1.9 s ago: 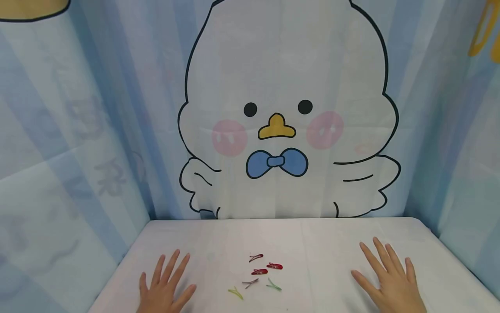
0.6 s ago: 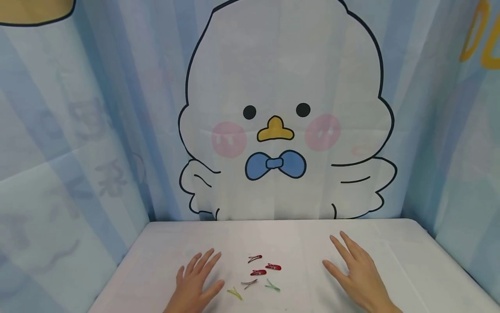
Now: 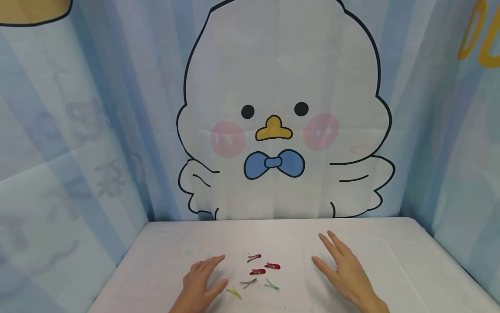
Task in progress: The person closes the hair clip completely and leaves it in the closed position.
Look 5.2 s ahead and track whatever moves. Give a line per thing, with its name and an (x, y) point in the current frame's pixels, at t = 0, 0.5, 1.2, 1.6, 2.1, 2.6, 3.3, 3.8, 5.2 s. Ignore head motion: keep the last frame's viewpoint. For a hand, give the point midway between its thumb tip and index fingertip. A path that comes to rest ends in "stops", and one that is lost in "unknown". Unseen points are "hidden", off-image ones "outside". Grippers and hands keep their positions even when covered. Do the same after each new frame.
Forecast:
yellow hair clip: (234, 293) (234, 293) (234, 293) (236, 293) (240, 285) (247, 279) (256, 274) (262, 269) (270, 260)
left hand: (230, 266) (232, 271) (232, 284) (231, 285) (235, 278) (243, 273) (250, 269) (255, 265) (265, 257)
right hand: (317, 243) (313, 242) (305, 242) unknown

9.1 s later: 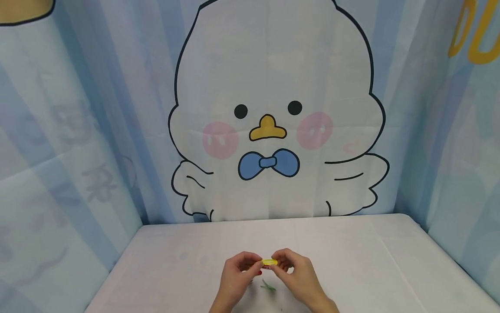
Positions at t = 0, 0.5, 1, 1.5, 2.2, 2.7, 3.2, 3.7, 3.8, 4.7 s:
yellow hair clip: (269, 262) (269, 263) (268, 259) (274, 253) (290, 245) (296, 244) (299, 243) (304, 248) (305, 250) (305, 255)
left hand: (263, 257) (265, 258) (262, 257) (252, 257) (240, 264) (240, 270) (241, 275) (242, 278) stops
right hand: (273, 262) (273, 262) (274, 259) (281, 253) (295, 246) (300, 244) (304, 243) (308, 247) (308, 248) (310, 252)

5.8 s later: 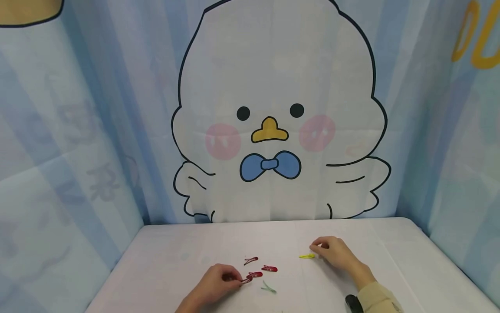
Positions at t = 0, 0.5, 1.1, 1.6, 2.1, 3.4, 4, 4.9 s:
red hair clip: (246, 281) (245, 277) (246, 273) (251, 265) (255, 259) (265, 260) (268, 259) (266, 263)
left hand: (243, 280) (242, 277) (243, 268) (247, 261) (252, 256) (262, 256) (264, 256) (263, 260)
right hand: (311, 246) (309, 242) (304, 240) (296, 240) (285, 244) (271, 257) (273, 256) (272, 260)

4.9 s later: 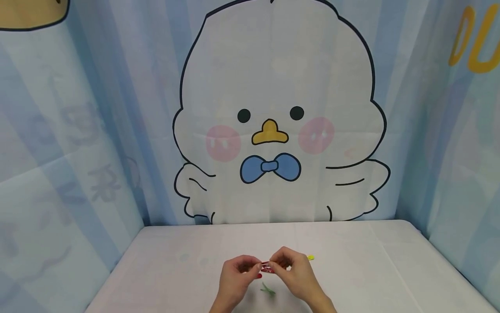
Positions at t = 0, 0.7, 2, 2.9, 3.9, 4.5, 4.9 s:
red hair clip: (266, 264) (266, 262) (273, 261) (294, 254) (307, 257) (307, 265) (307, 267)
left hand: (263, 261) (262, 259) (258, 258) (250, 261) (246, 265) (249, 271) (249, 273)
right hand: (271, 261) (269, 262) (277, 261) (298, 254) (310, 257) (311, 263) (312, 263)

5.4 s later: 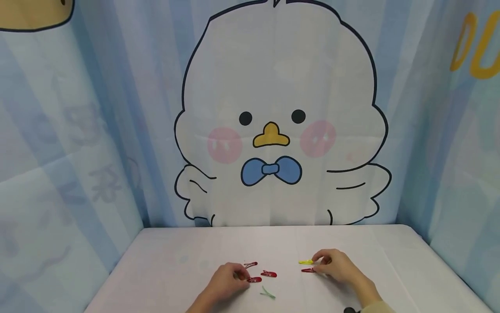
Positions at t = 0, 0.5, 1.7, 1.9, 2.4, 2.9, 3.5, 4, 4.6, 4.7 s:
red hair clip: (255, 280) (256, 282) (250, 274) (250, 268) (254, 263) (261, 264) (269, 268) stops
left hand: (251, 279) (251, 279) (245, 271) (245, 264) (250, 259) (255, 260) (263, 265) (268, 266) stops
right hand: (314, 263) (312, 253) (307, 250) (305, 250) (296, 255) (288, 257) (274, 262) (277, 264) (275, 267) (275, 268)

